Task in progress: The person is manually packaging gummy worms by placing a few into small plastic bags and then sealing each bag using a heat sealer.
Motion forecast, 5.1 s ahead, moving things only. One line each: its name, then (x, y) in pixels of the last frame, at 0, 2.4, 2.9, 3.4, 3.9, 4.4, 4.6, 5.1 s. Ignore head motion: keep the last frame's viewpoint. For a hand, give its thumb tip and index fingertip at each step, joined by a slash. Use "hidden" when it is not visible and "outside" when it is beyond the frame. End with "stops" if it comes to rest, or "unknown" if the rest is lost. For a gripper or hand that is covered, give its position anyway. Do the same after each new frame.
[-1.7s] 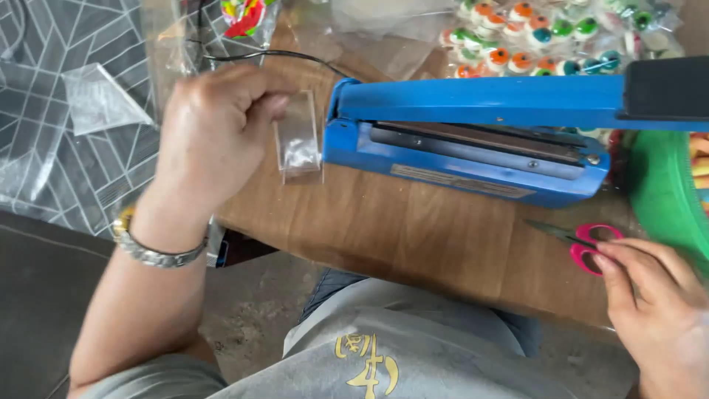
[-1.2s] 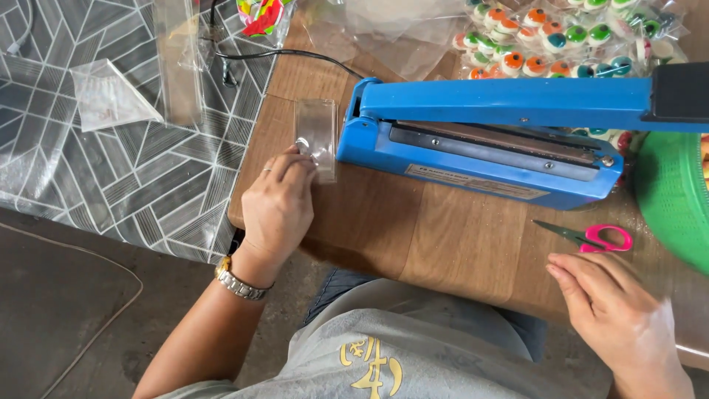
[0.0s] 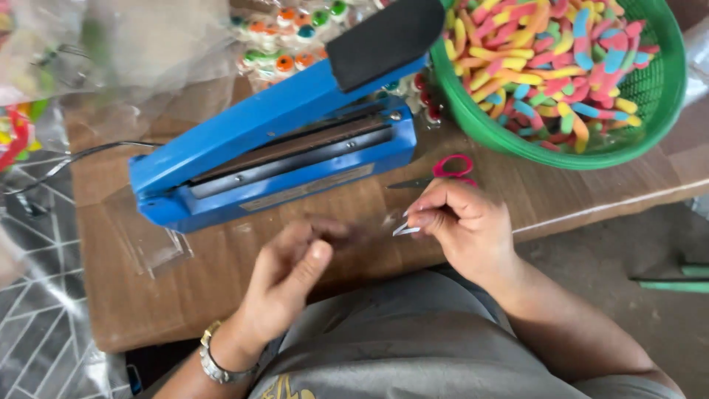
small clear plastic bag: (385, 226) (324, 176) stops
left hand: (324, 245)/(344, 231) (326, 171)/(359, 182) (343, 202)/(353, 185) (344, 202)/(353, 185) (344, 203)/(353, 186) (342, 199)/(353, 191) (340, 198)/(352, 191) (335, 196)/(348, 191)
right hand: (410, 214)/(418, 217) (347, 36)/(353, 17) (353, 37)/(359, 51) (354, 37)/(362, 54) (354, 40)/(368, 64) (355, 32)/(360, 51) outside/(373, 25) (364, 133)/(374, 114)

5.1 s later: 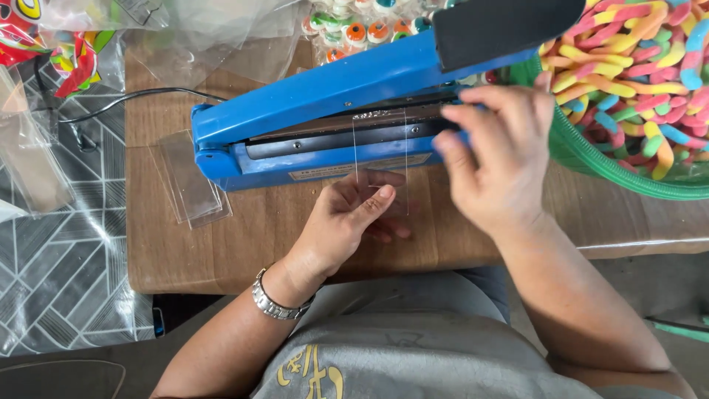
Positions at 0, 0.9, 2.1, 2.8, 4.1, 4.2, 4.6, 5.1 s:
small clear plastic bag: (381, 164) (365, 166) (475, 205) (444, 229) (447, 226) (445, 223) (439, 218) (442, 206)
blue and pink gummy worm: hidden hidden hidden hidden (487, 191) (486, 190) (447, 209) (443, 207)
left hand: (391, 191)/(401, 188) (389, 198)/(396, 189) (424, 213)/(418, 203) (432, 213)/(440, 215) (448, 210)/(452, 196) (443, 202)/(446, 196) (444, 197)/(446, 195) (441, 200)/(445, 189)
right hand: (439, 132)/(450, 115) (346, 209)/(342, 121) (492, 196)/(491, 194) (578, 137)/(596, 122) (508, 173)/(504, 176) (506, 176)/(500, 177) (463, 202)/(468, 199) outside

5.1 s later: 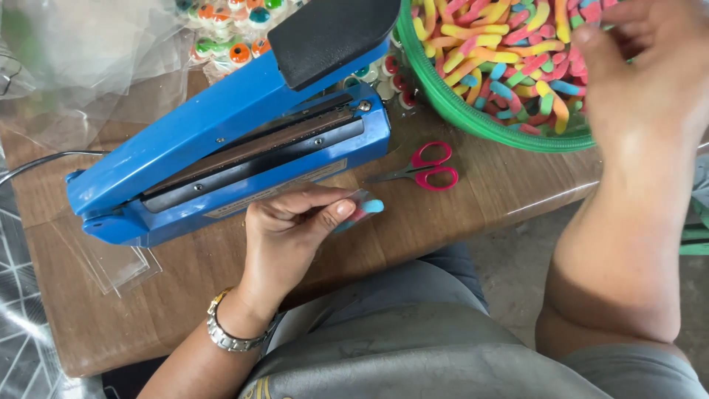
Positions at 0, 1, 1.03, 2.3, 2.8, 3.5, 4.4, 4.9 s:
small clear plastic bag: (357, 213) (349, 212) (349, 212) (351, 203) (364, 210) (374, 212) (375, 218) (361, 215)
blue and pink gummy worm: (358, 214) (354, 211) (353, 208) hidden (359, 221) (369, 223) (380, 223) hidden
blue and pink gummy worm: hidden (387, 178) (390, 174) (354, 199) (347, 215) (360, 213) (366, 223) hidden
blue and pink gummy worm: hidden hidden hidden hidden hidden (436, 170) (383, 187) (358, 213)
left hand: (353, 208)/(356, 196) (341, 194)/(342, 180) (340, 194)/(342, 179) (344, 197)/(340, 189) (371, 237)/(364, 226) (379, 243)/(373, 218) (385, 238)/(372, 194) (376, 223)/(371, 197)
right hand: (584, 27)/(603, 18) (405, 185)/(404, 168) (406, 182)/(406, 165) (352, 212)/(362, 180) (421, 164)/(419, 157) (434, 171)/(441, 142) (368, 176)/(403, 174) (368, 199)/(383, 195)

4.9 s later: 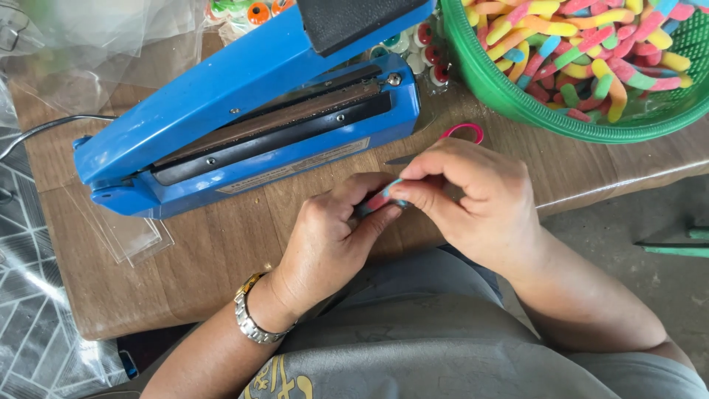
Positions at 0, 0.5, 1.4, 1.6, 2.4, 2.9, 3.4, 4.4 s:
small clear plastic bag: (382, 202) (384, 209) (382, 196) (374, 218) (377, 213) (343, 191) (334, 192) (313, 159)
blue and pink gummy worm: hidden hidden (393, 207) hidden hidden hidden (352, 207) (331, 168)
blue and pink gummy worm: hidden hidden (381, 200) hidden hidden hidden (339, 207) (311, 154)
blue and pink gummy worm: (380, 199) (375, 205) (373, 193) hidden hidden hidden (325, 208) (297, 153)
left hand: (398, 211)/(394, 182) (386, 215)/(386, 157) (396, 221)/(385, 215) (401, 226)/(386, 216) (392, 223)/(380, 206) (354, 203)/(353, 172) (331, 235)/(331, 177) (318, 156)/(330, 168)
right hand: (392, 185)/(409, 181) (374, 220)/(382, 193) (391, 171)/(407, 174) (374, 190)/(387, 194) (370, 182)/(368, 173) (363, 174)/(371, 169) (345, 144)/(345, 157) unknown

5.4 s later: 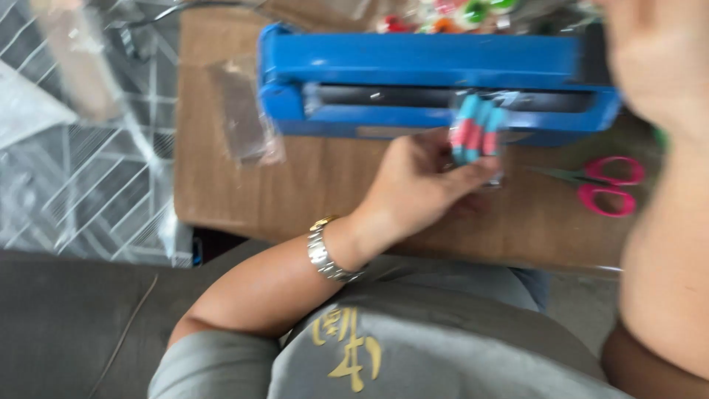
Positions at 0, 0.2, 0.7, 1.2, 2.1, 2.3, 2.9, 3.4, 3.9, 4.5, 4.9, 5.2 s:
blue heat sealer: (438, 86) (461, 80) (464, 84) (467, 87) (446, 78) stops
small clear plastic bag: (479, 133) (478, 136) (474, 141) (477, 139) (481, 128) (483, 126) (488, 128) (478, 129) (499, 170) hidden hidden hidden
small clear plastic bag: hidden hidden hidden hidden hidden hidden hidden hidden hidden (249, 112) (254, 119) (228, 131)
blue and pink gummy worm: (491, 137) (491, 138) (485, 143) (487, 142) (494, 142) (495, 144) (502, 142) (506, 167) (511, 189) hidden hidden hidden
blue and pink gummy worm: (475, 133) (477, 135) (472, 140) (474, 139) (479, 135) (480, 137) (486, 137) (481, 135) (494, 184) hidden hidden hidden
blue and pink gummy worm: (462, 130) (464, 131) (460, 136) (462, 135) (466, 130) (467, 132) (473, 132) (468, 132) (481, 180) hidden hidden hidden
left hand: (495, 164)/(489, 160) (492, 166)/(496, 161) (485, 169)/(490, 172) (487, 168)/(490, 169) (491, 161)/(496, 151) (490, 163)/(498, 150) (487, 158)/(492, 165) (478, 165)/(480, 175) (492, 205)/(495, 204) (230, 115)/(204, 100) (228, 122)/(215, 124) (225, 128)/(178, 123)
right hand: (606, 21)/(616, 3) outside/(592, 29) unknown

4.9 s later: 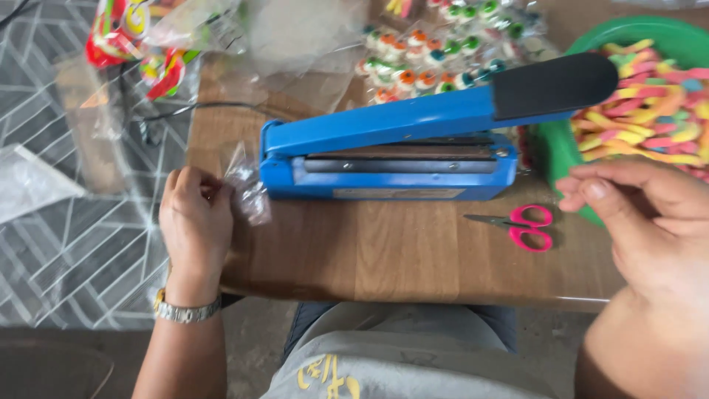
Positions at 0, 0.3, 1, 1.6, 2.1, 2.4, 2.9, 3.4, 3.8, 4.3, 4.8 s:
small clear plastic bag: (246, 186) (231, 193) (419, 208) (462, 249) (448, 271) (451, 271) (454, 241) (467, 235) (480, 259) (476, 251) (468, 253)
green gummy worm: hidden hidden hidden hidden hidden hidden hidden hidden (551, 219) (536, 226) (516, 238)
left hand: (224, 189)/(213, 191) (228, 190)/(193, 187) (423, 232)/(420, 223) (460, 250)/(456, 260) (448, 244)/(438, 254) (463, 243)/(462, 239) (450, 210)/(452, 223) (463, 213)/(470, 216) (481, 234)/(494, 227) (468, 229)/(485, 221) (464, 234)/(476, 227)
right hand: (589, 178)/(583, 166) (470, 239)/(460, 227) (416, 273)/(421, 214) (470, 244)/(495, 263) (470, 237)/(481, 250) (465, 241)/(478, 246) (638, 205)/(672, 192) unknown

